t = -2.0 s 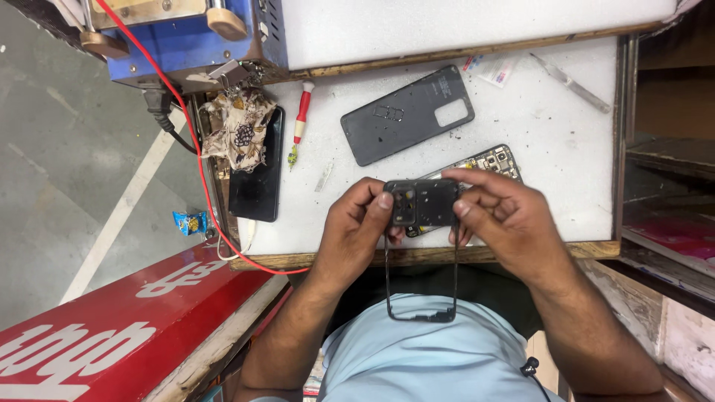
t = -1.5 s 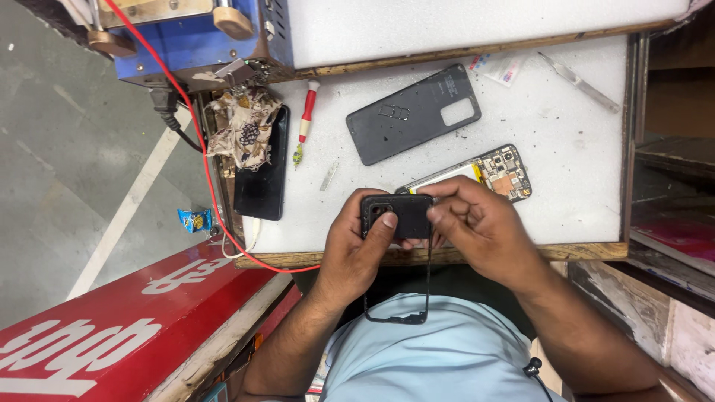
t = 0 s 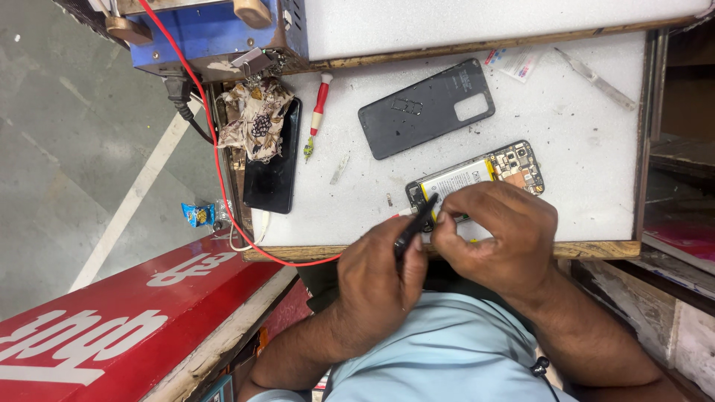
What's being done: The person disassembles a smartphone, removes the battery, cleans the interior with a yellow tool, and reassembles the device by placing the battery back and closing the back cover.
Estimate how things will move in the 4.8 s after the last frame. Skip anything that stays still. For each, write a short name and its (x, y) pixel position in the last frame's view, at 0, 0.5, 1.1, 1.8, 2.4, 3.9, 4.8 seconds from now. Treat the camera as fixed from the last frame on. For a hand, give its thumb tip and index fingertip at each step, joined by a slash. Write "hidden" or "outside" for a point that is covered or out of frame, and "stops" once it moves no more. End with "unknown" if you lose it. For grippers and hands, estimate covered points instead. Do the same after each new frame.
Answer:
black plastic phone midframe: (411, 234) (394, 238) (427, 230) (385, 234) (422, 230) (403, 239) (424, 242)
left hand: (417, 235)/(404, 213) (386, 217)/(387, 206) (416, 244)/(418, 217) (377, 214)/(375, 204) (419, 238)/(413, 216) (393, 212)/(401, 204) (398, 201)/(404, 202)
right hand: (446, 212)/(451, 206) (460, 187)/(460, 177) (446, 204)/(446, 194) (477, 177)/(481, 189) (446, 204)/(448, 193) (451, 200)/(431, 190) (453, 207)/(437, 211)

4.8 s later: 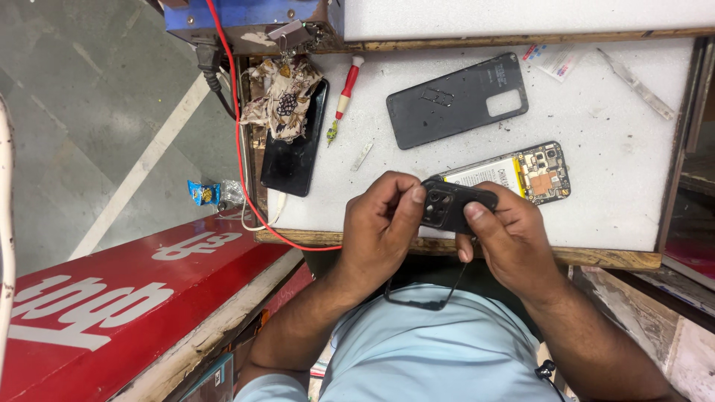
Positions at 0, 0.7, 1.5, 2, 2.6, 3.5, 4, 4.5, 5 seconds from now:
black plastic phone midframe: (445, 238) (452, 237) (450, 235) (472, 249) (502, 268) (464, 269) (499, 230) (563, 243) (452, 169)
left hand: (422, 195)/(427, 196) (426, 199)/(433, 201) (394, 182)/(397, 167) (449, 359)/(455, 355) (482, 296)/(491, 238) (530, 215)/(558, 136) (468, 304)/(465, 250) (493, 318)/(483, 247) (371, 207)/(425, 193)
right hand: (476, 205)/(459, 208) (481, 205)/(465, 215) (485, 207)/(469, 215) (569, 397)/(546, 387) (580, 252)/(521, 196) (526, 199)/(455, 184) (594, 186)/(529, 156) (656, 265)/(631, 163) outside

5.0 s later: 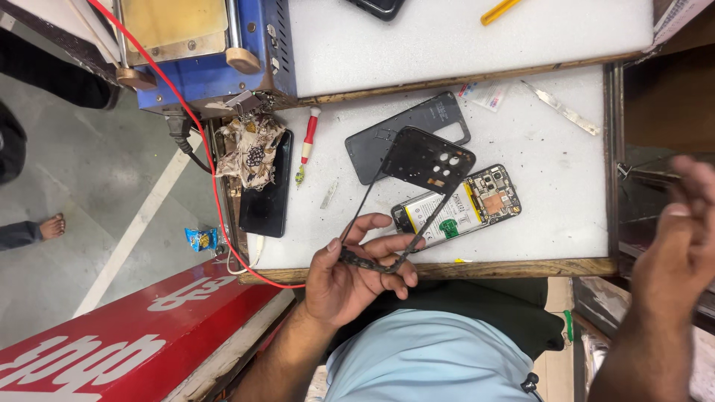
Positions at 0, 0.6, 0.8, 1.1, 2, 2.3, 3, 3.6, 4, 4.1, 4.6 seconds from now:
black plastic phone midframe: (404, 198) (432, 238) (443, 254) (463, 218) (455, 213) (439, 212) (457, 210) (460, 207) (464, 209) (464, 210) (458, 210)
red charging cable: (229, 246) (229, 246) (229, 246) (229, 246) (229, 246) (229, 246) (243, 254) stops
left hand: (334, 240)/(384, 221) (365, 372)/(417, 361) (386, 316)/(390, 247) (423, 272)/(427, 227) (424, 263)/(432, 210) (417, 259)/(418, 206) (401, 246)/(393, 229) (387, 239)/(381, 220) (409, 235)/(403, 206) (410, 237)/(404, 208) (387, 247)/(385, 235)
right hand: (678, 206)/(685, 173) (609, 206)/(606, 207) (602, 208)/(596, 213) (651, 197)/(634, 205) (488, 227)/(488, 187) (465, 220)/(469, 185) (433, 253)/(429, 206) (428, 254)/(419, 207) (426, 256)/(416, 209) (426, 257)/(416, 211) (418, 258)/(407, 215)

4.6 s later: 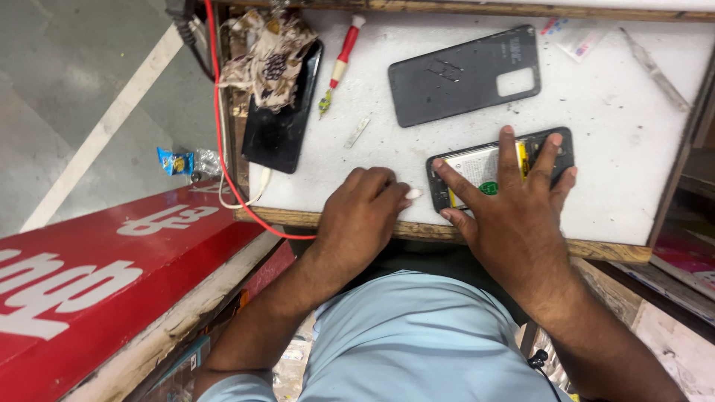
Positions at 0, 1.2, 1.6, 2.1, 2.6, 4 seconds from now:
black plastic phone midframe: (498, 171) (503, 176) (531, 169) (528, 171) (518, 190) (501, 199)
opened smartphone with exposed battery: (496, 171) (500, 176) (513, 172) (506, 175) (504, 190) (487, 197)
red charging cable: (231, 188) (239, 179) (239, 179) (239, 179) (253, 179) (251, 198)
left hand: (407, 203)/(408, 188) (429, 170)/(422, 161) (518, 174)/(511, 132) (519, 177)/(505, 141) (513, 172)/(513, 147) (498, 203)/(507, 184)
right hand: (439, 219)/(435, 168) (472, 218)/(479, 172) (533, 202)/(597, 158) (527, 205)/(593, 152) (582, 215)/(620, 159) (528, 208)/(541, 188)

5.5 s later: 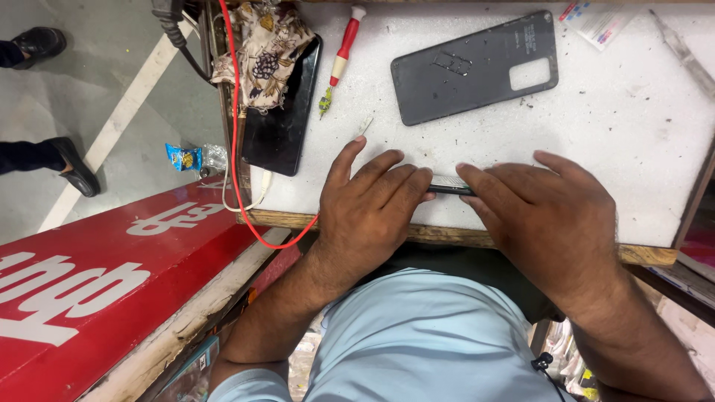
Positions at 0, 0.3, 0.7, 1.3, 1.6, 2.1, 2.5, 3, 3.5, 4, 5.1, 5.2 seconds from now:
black plastic phone midframe: (452, 190) (495, 191) (488, 174) (479, 196) (478, 198) (470, 201) (472, 204) (506, 147) (491, 150) (501, 159) (502, 163) (504, 164)
opened smartphone with exposed battery: (450, 185) (492, 191) (486, 177) (476, 185) (474, 187) (468, 190) (473, 190) (494, 143) (466, 142) (468, 143) (474, 149) (474, 150)
red charging cable: (241, 209) (241, 209) (241, 209) (241, 209) (241, 209) (241, 209) (241, 209) (268, 189) (292, 185) (292, 181) (301, 179) (301, 179)
left hand: (434, 193)/(428, 171) (408, 218)/(398, 170) (424, 201)/(439, 172) (455, 201)/(452, 187) (462, 209)/(455, 192) (450, 212)/(442, 187) (446, 226)/(438, 195) (478, 217)/(476, 121) (488, 213)/(446, 108) (499, 214)/(437, 116) (505, 233)/(452, 119) (509, 228)/(453, 117)
right hand: (462, 206)/(464, 174) (488, 200)/(478, 198) (487, 223)/(503, 183) (492, 206)/(494, 189) (490, 211)/(492, 183) (485, 215)/(488, 192) (479, 208)/(480, 196) (516, 201)/(536, 173) (501, 205)/(502, 179) (506, 196)/(512, 176) (506, 212)/(507, 207) (507, 209)/(509, 205)

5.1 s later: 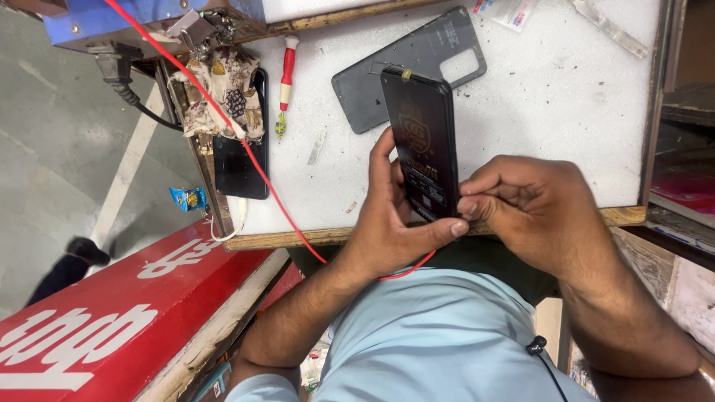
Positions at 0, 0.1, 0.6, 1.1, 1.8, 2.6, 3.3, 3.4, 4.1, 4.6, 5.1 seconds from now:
black plastic phone midframe: (450, 159) (453, 159) (439, 136) (455, 147) (420, 154) (426, 159) (439, 176) (445, 176) (439, 169) (450, 177) (443, 177)
opened smartphone with exposed battery: (422, 148) (422, 150) (415, 132) (424, 138) (407, 148) (403, 154) (415, 167) (421, 167) (413, 159) (426, 168) (422, 170)
left hand: (460, 225)/(398, 124) (463, 220)/(398, 121) (440, 188)/(413, 114) (451, 213)/(407, 120) (441, 220)/(393, 127) (447, 222)/(382, 134) (448, 233)/(402, 134) (451, 233)/(402, 134) (446, 229)/(401, 128) (450, 235)/(416, 132) (442, 236)/(414, 137)
right hand: (464, 205)/(465, 199) (465, 201)/(467, 197) (464, 208)/(455, 190) (465, 206)/(458, 192) (445, 238)/(443, 191) (459, 231)/(450, 187) (457, 207)/(453, 191) (459, 206)/(458, 197) (449, 211)/(444, 186) (459, 199)/(461, 154) (445, 214)/(448, 153)

